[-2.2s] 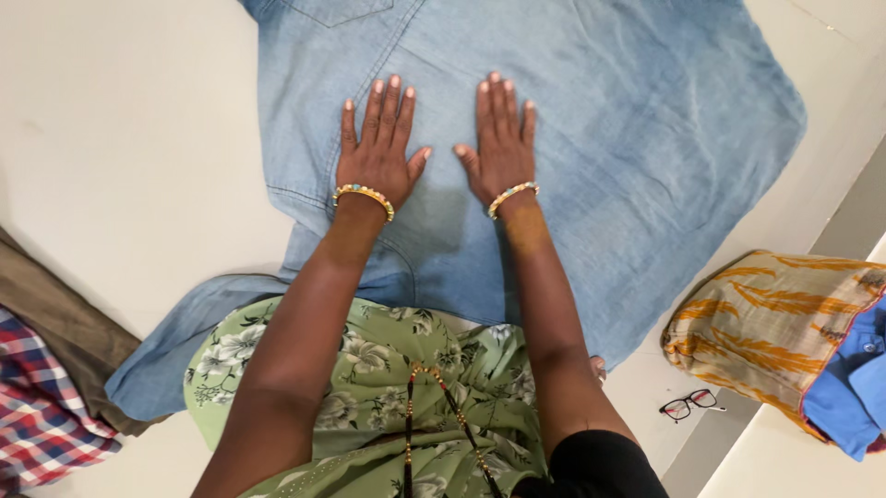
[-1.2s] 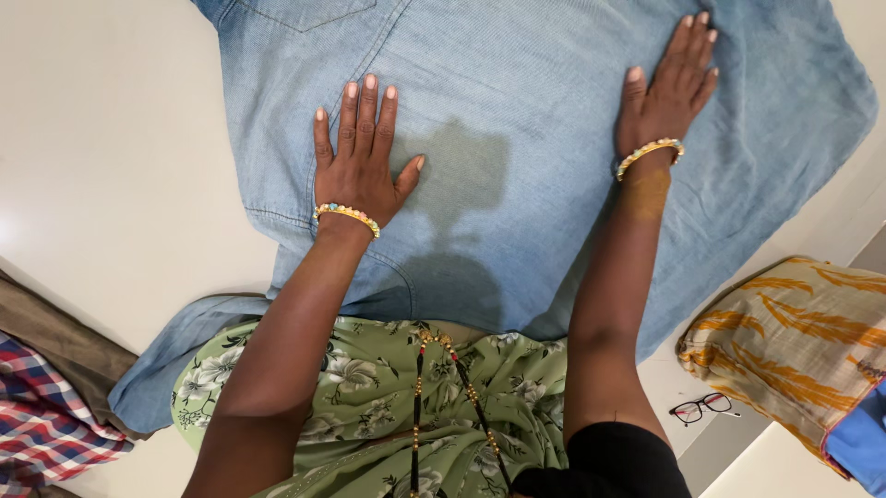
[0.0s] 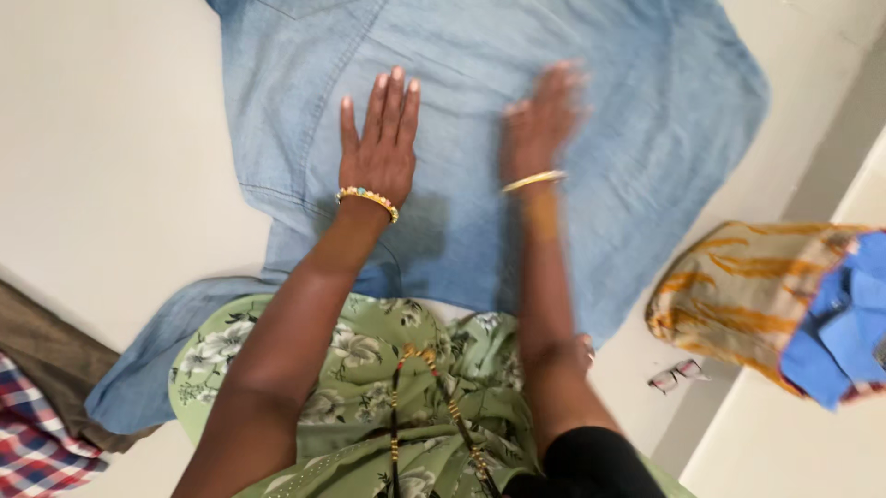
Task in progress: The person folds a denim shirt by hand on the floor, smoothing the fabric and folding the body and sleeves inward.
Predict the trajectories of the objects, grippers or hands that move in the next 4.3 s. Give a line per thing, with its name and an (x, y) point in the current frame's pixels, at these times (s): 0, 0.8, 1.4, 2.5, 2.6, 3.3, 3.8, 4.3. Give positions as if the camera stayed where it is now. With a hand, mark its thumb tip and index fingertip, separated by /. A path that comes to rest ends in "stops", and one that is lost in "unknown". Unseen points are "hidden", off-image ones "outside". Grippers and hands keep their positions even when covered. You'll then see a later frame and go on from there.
light blue denim shirt: (478, 118) (459, 156) (455, 153) (471, 164) (480, 175) (486, 187) (490, 177) (488, 170)
left hand: (402, 142)/(403, 85) (405, 169)/(393, 112) (403, 168)/(391, 107) (459, 231)/(469, 171) (463, 229)/(473, 169) (467, 238)/(477, 170) (469, 241)/(477, 170) (465, 244)/(472, 173)
right hand: (515, 101)/(553, 60) (535, 217)/(574, 195) (594, 235)/(632, 223) (566, 230)/(610, 226) (461, 245)/(504, 219) (590, 293)/(624, 298) (614, 298)/(645, 305) (612, 294)/(641, 300)

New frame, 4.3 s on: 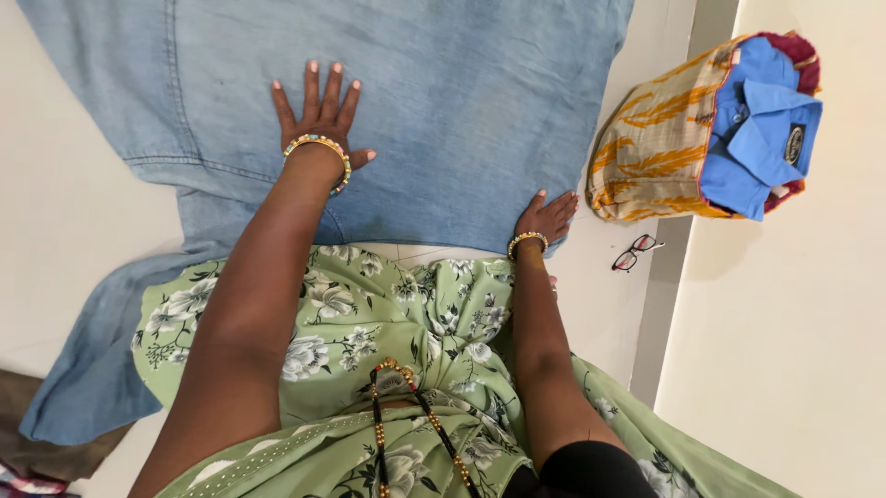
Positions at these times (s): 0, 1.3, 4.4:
light blue denim shirt: (381, 90) (360, 70) outside
left hand: (373, 155)/(356, 81) (292, 108)/(213, 37) (310, 92)/(239, 24)
right hand: (544, 193)/(574, 193) outside unknown

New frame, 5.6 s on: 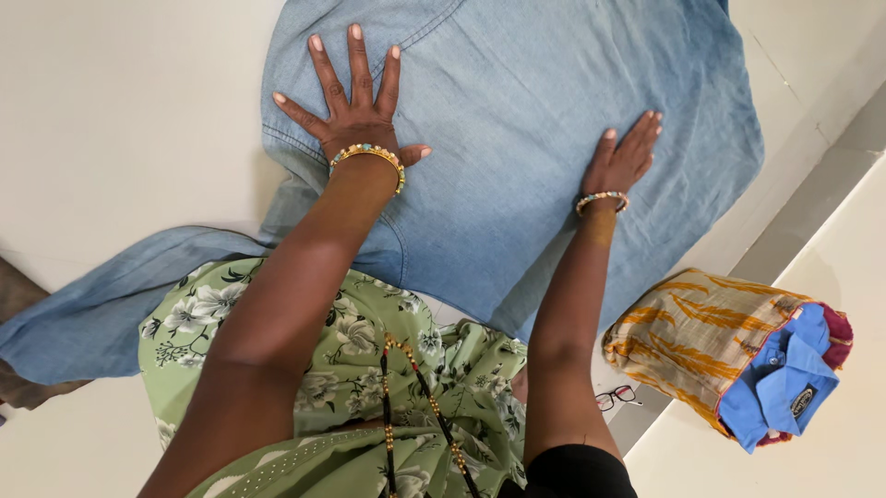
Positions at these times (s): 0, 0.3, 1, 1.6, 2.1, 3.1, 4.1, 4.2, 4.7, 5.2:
light blue denim shirt: (512, 125) (516, 127) (526, 128) (498, 101) (485, 105) (444, 161) (439, 132) (449, 144) (452, 141) (462, 147)
left hand: (426, 153)/(395, 45) (429, 154)/(397, 47) (437, 152)/(401, 47) (426, 155)/(397, 50) (413, 144)/(395, 43) (422, 109)/(387, 16) (424, 112)/(379, 10) (414, 104)/(372, 4) (418, 105)/outside (423, 101)/outside
right hand: (611, 131)/(651, 113) (639, 142)/(676, 129) (692, 150)/(727, 145) (601, 127)/(665, 127) (446, 48)/outside (417, 153)/(415, 135) unknown

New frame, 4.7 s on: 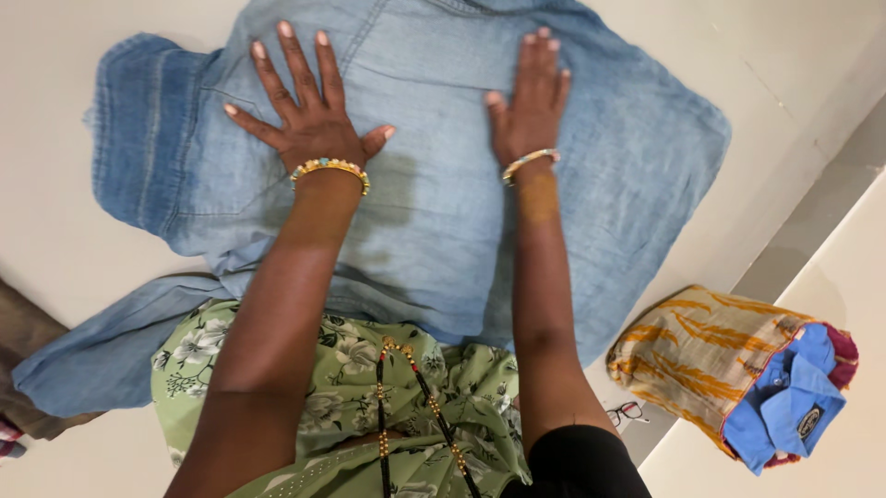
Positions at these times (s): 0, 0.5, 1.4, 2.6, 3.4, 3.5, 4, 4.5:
light blue denim shirt: (429, 159) (442, 164) (445, 176) (453, 154) (486, 182) (492, 185) (474, 172) (483, 191)
left hand: (393, 127)/(315, 32) (397, 122)/(318, 31) (383, 121)/(327, 31) (420, 158)/(393, 88) (435, 173)/(406, 98) (422, 182)/(403, 108) (189, 256)/(124, 202) (99, 310)/(58, 276)
right hand: (487, 90)/(531, 39) (627, 102)/(669, 79) (683, 120)/(726, 111) unknown

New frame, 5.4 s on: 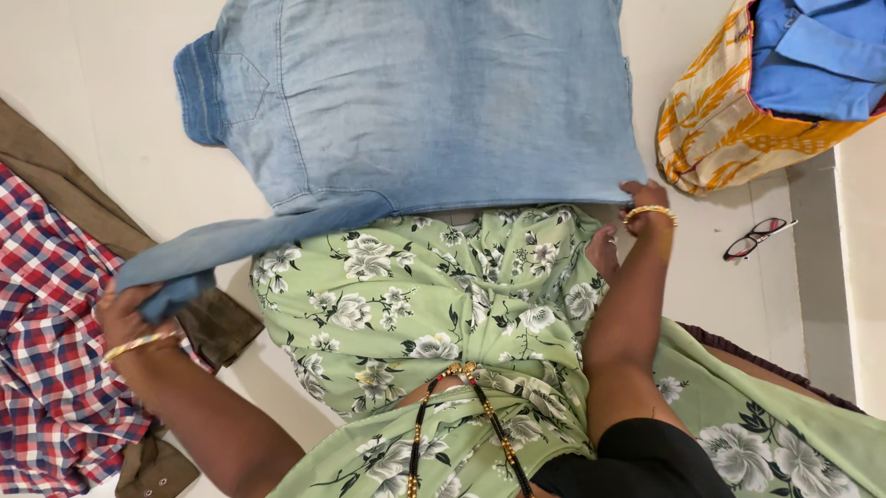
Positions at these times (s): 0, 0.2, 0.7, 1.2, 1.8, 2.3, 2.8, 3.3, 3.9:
light blue denim shirt: (422, 94) (431, 90) (427, 51) (443, 37) (438, 42) (434, 30) (428, 35) stops
left hand: (149, 281)/(141, 265) (113, 266)/(114, 250) outside (336, 127)/(288, 107) (313, 115)/(297, 113) (326, 111)/(288, 113) (296, 139)/(283, 140) (270, 101)/(267, 112) (292, 111)/(264, 117)
right hand: (623, 182)/(634, 180) (646, 173)/(655, 172) (667, 42)/(659, 44) (613, 54)/(626, 28) (607, 47)/(632, 21) (614, 41)/(639, 15) (614, 34)/(639, 11) stops

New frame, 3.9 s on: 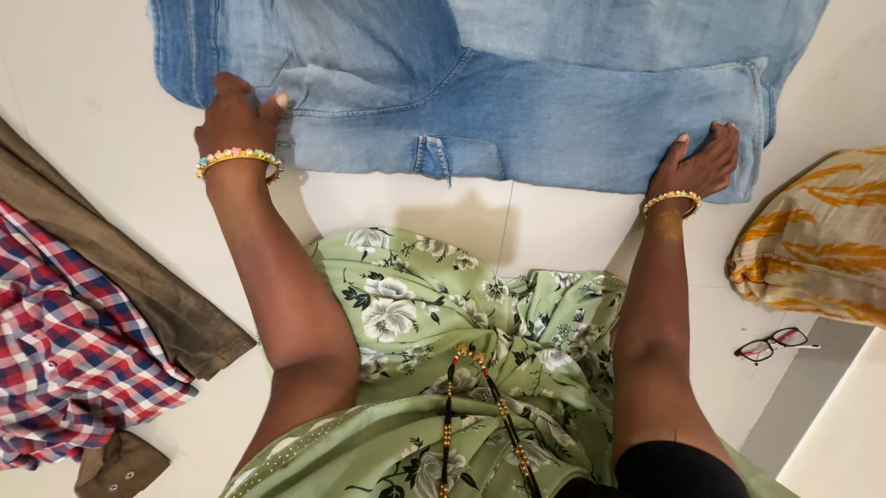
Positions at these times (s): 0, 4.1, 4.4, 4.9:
light blue denim shirt: (485, 62) outside outside (395, 16)
left hand: (283, 101)/(242, 96) (250, 145)/(247, 146) (239, 134)/(232, 134) (250, 149)/(195, 139)

